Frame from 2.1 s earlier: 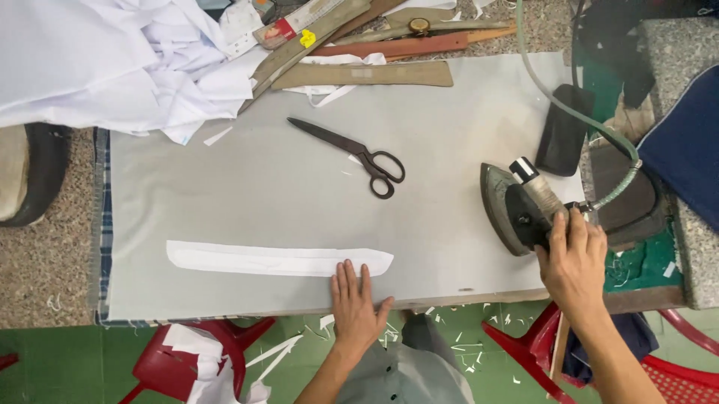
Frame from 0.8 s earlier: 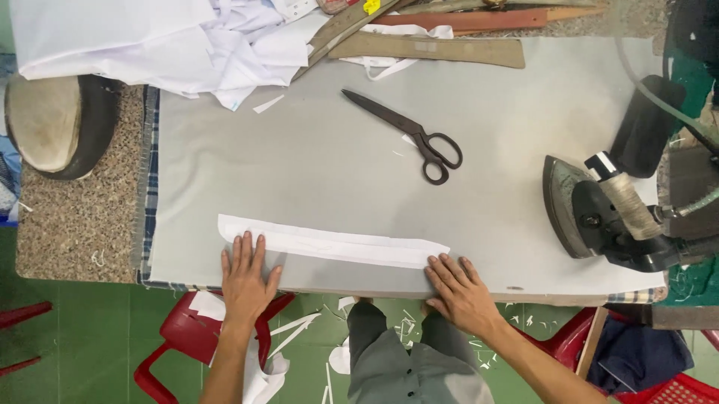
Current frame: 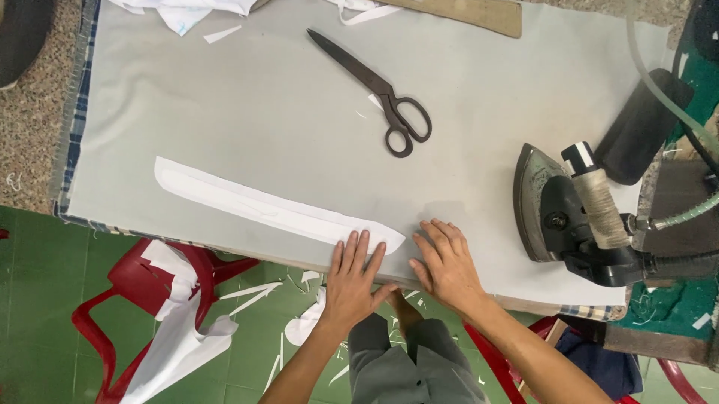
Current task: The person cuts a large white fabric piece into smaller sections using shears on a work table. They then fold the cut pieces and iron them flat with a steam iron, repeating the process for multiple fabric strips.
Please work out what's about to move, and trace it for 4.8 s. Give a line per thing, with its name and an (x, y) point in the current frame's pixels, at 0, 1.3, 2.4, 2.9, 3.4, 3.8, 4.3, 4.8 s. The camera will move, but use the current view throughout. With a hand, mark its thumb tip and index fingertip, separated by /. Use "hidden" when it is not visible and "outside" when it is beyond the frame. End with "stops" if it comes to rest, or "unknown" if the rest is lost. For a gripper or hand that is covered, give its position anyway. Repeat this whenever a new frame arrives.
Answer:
steam iron with wrapped handle: (579, 215) (579, 215) (467, 231) (481, 244) (448, 242) (455, 248) (439, 234) (444, 241)
long white fabric strip: (275, 211) (270, 209) (259, 220) (262, 214) (262, 213) (261, 209) (258, 208) (254, 213)
left hand: (400, 283)/(384, 243) (379, 255)/(387, 238) (380, 262)/(383, 246) (383, 264)/(385, 246) (383, 265)/(386, 246) (384, 265)/(386, 247) (379, 259)/(373, 238) (320, 249)/(320, 239)
right hand: (409, 260)/(414, 236) (424, 265)/(416, 246) (460, 221)/(481, 186) (463, 255)/(480, 223) (425, 252)/(436, 222) (426, 265)/(441, 237) (414, 248)/(426, 222) (426, 261)/(425, 235)

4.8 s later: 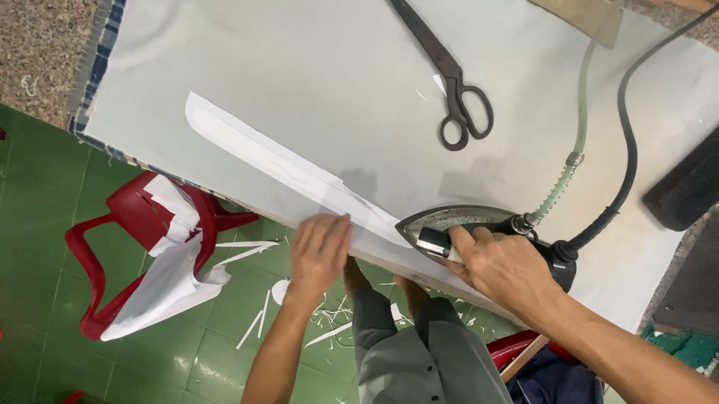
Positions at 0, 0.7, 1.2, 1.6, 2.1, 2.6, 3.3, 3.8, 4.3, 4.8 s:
steam iron with wrapped handle: (477, 247) (476, 243) (455, 226) (452, 225) (453, 222) (455, 222) (453, 222) (454, 222) (455, 221) (433, 200)
left hand: (349, 228)/(352, 218) (390, 242)/(387, 210) (379, 253)/(375, 222) (300, 192)/(283, 163) (295, 187)/(284, 159) (302, 208)/(294, 183) (299, 174)/(294, 178) (155, 211)/(149, 216) (348, 206)/(362, 191) (367, 233)/(363, 206)
right hand: (456, 263)/(460, 236) (451, 256)/(459, 232) (428, 242)/(439, 223) (428, 241)/(437, 220) (429, 245)/(435, 218) (429, 244)/(437, 219) (419, 244)/(435, 221) (417, 246)/(435, 220) (416, 242)/(425, 210) (396, 218)/(416, 191)

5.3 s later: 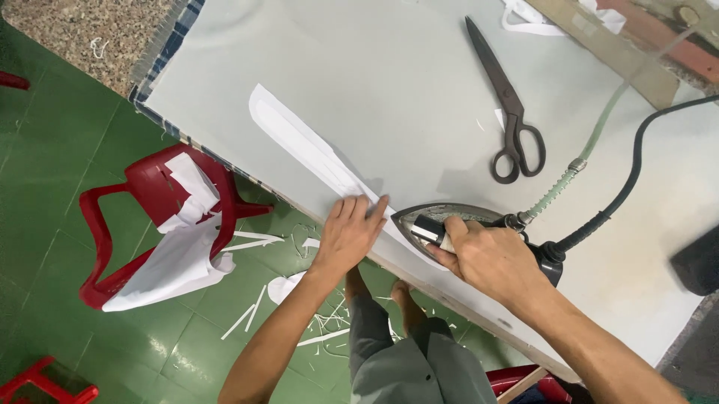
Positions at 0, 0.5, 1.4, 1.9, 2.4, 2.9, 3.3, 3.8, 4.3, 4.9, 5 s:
steam iron with wrapped handle: (472, 238) (454, 227) (438, 211) (431, 223) (438, 223) (438, 223) (436, 216) (419, 197) (415, 194) (397, 189) (398, 191)
long white fabric strip: (346, 183) (345, 184) (342, 184) (356, 196) (356, 196) (356, 196) (350, 192) (344, 187) (343, 186) (337, 184) (337, 184)
black rectangular block: (699, 261) (699, 261) (699, 261) (699, 261) (706, 260) (579, 269) (575, 257) stops
left hand: (383, 217)/(386, 198) (372, 226)/(369, 208) (367, 219)/(365, 199) (431, 281)/(429, 267) (471, 308)/(466, 298) (361, 246)/(361, 240) (344, 189)/(353, 170) (349, 206)/(351, 186) (338, 196)/(337, 176) (504, 304)/(496, 300) (550, 307)/(560, 277)
right hand: (437, 252)/(455, 233) (416, 234)/(438, 215) (402, 217)/(424, 204) (416, 224)/(434, 191) (592, 262)/(641, 256) (586, 247)/(618, 230) (416, 234)/(426, 197) (379, 202)/(405, 179) (375, 195)/(403, 180) (350, 186)/(383, 181) (352, 186)/(382, 178)

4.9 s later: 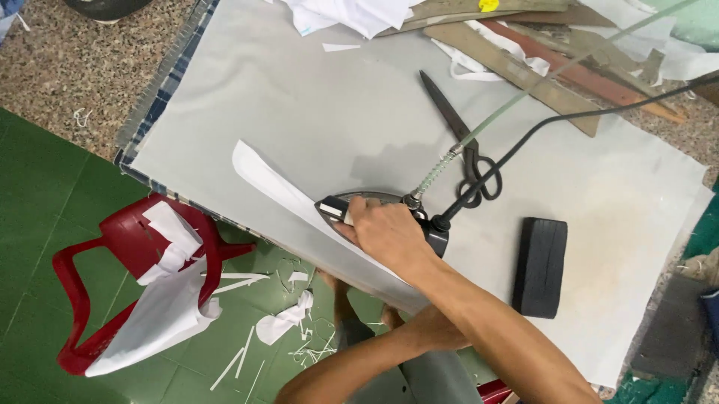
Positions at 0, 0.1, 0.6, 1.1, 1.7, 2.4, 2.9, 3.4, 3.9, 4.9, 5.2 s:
steam iron with wrapped handle: (379, 222) (380, 224) (382, 225) (381, 223) (381, 224) (383, 222) (381, 217) (364, 206) (354, 198) stops
long white fabric strip: (319, 220) (319, 220) (319, 220) (319, 220) (319, 220) (319, 220) (321, 220) (311, 218) stops
black rectangular block: (540, 267) (543, 268) (557, 293) (485, 278) (474, 279) stops
left hand: (487, 317)/(480, 314) (528, 315)/(532, 285) (558, 318)/(574, 293) (477, 296)/(460, 292) (280, 211)/(263, 185) (277, 206)/(261, 176) (304, 214)/(305, 195) (301, 216)/(299, 198) (295, 215)/(291, 196) (332, 260)/(331, 252) (272, 190)/(279, 176)
right hand: (335, 225)/(365, 217) (337, 225)/(364, 214) (346, 227)/(357, 208) (348, 229)/(356, 202) (350, 231)/(359, 206) (352, 232)/(362, 206) (347, 227)/(362, 199) (328, 215)/(350, 201) (315, 205)/(339, 191) (310, 210)/(337, 193) (310, 207)/(333, 188)

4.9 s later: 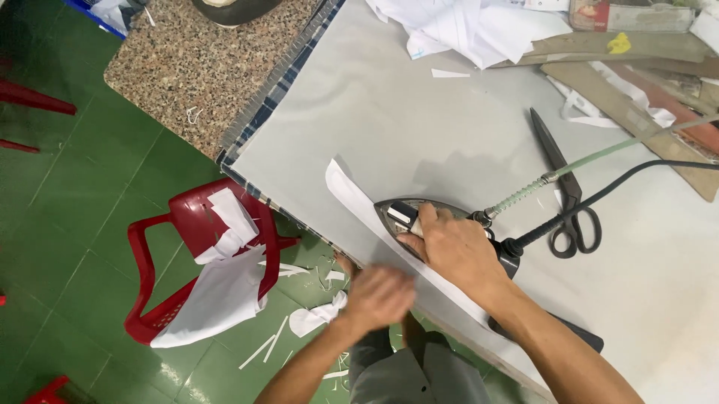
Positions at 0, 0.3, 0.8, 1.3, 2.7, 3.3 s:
steam iron with wrapped handle: (443, 232) (441, 230) (430, 214) (428, 217) (411, 200) (403, 188)
left hand: (414, 291)/(414, 283) (356, 207)/(366, 194) (359, 218)/(363, 203) (349, 202)/(357, 191) (335, 186)/(341, 175) (342, 205)/(337, 178)
right hand: (403, 240)/(429, 224) (405, 237)/(426, 219) (399, 220)/(419, 206) (399, 224)/(413, 210) (381, 206)/(397, 193) (368, 192)/(386, 173)

